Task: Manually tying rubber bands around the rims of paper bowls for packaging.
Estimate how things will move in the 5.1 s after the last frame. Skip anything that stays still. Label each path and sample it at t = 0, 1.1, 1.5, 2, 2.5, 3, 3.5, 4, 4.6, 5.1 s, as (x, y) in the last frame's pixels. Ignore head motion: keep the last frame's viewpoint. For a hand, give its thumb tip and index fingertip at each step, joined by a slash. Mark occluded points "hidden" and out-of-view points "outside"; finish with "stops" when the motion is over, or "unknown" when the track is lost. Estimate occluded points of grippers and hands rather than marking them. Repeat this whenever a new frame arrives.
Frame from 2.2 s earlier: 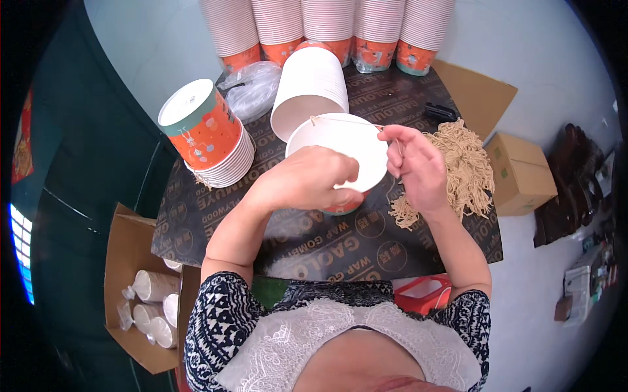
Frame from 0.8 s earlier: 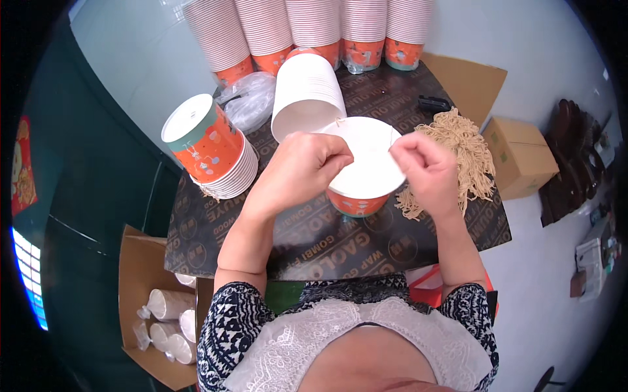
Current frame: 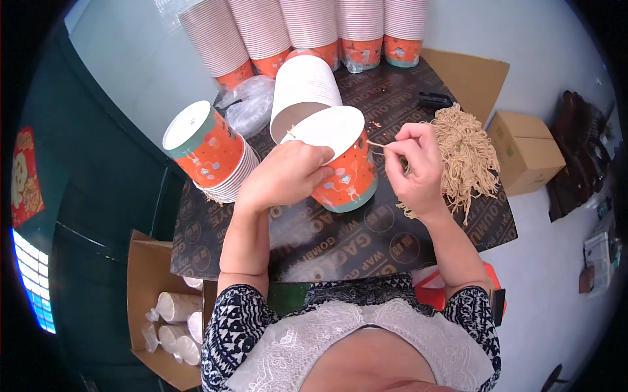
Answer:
orange paper bucket with white interior: (334, 157) (333, 158) (309, 169) (304, 177) (304, 176) (306, 180) (308, 179) (321, 173) stops
tan twine string: (379, 145) (370, 156) (358, 170) (351, 167) (348, 169) (350, 163) (364, 163) (353, 164) (361, 171) (361, 167)
left hand: (328, 173)/(319, 169) (336, 180)/(326, 176) (345, 187)/(333, 187) (330, 169)/(330, 159) (338, 170)/(333, 175) (342, 165)/(339, 168) (347, 162)/(348, 167) (362, 178)/(359, 179) (359, 171)/(356, 171) (359, 169)/(354, 173)
right hand: (391, 151)/(393, 149) (377, 161)/(380, 161) (362, 169)/(364, 167) (358, 173)/(357, 167) (356, 172)/(355, 167) (356, 174)/(357, 171) (370, 158)/(361, 145) (368, 174)/(356, 164) (374, 163)/(374, 158) (370, 168)/(375, 166)

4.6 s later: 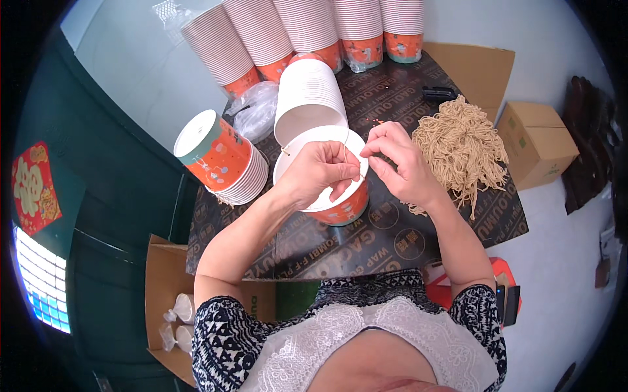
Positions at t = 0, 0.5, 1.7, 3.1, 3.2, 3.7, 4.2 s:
orange paper bucket with white interior: (323, 174) (321, 173) (316, 171) (314, 173) (314, 172) (309, 178) (310, 176)
tan twine string: (360, 169) (360, 165) (354, 163) (349, 168) (349, 170) (348, 172) (344, 173)
left hand: (358, 168)/(356, 169) (358, 166)/(354, 171) (351, 177)/(345, 174) (344, 175)/(341, 174) (341, 178)/(337, 177) (338, 194)/(338, 189) (339, 182)/(336, 179)
right hand: (372, 160)/(372, 155) (369, 165)/(373, 162) (361, 171)/(358, 167) (358, 177)/(360, 177) (358, 175)/(360, 176) (354, 178)/(357, 174) (349, 186)/(353, 184)

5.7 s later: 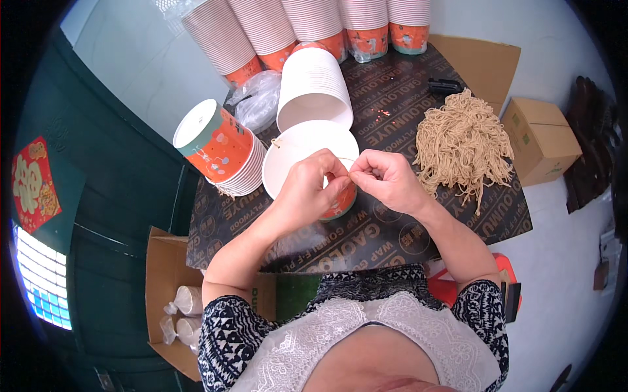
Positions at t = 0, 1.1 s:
tan twine string: (349, 167) (375, 157)
left hand: (343, 183)/(339, 179) (294, 204)/(295, 186)
right hand: (352, 175)/(353, 178) (376, 149)/(369, 135)

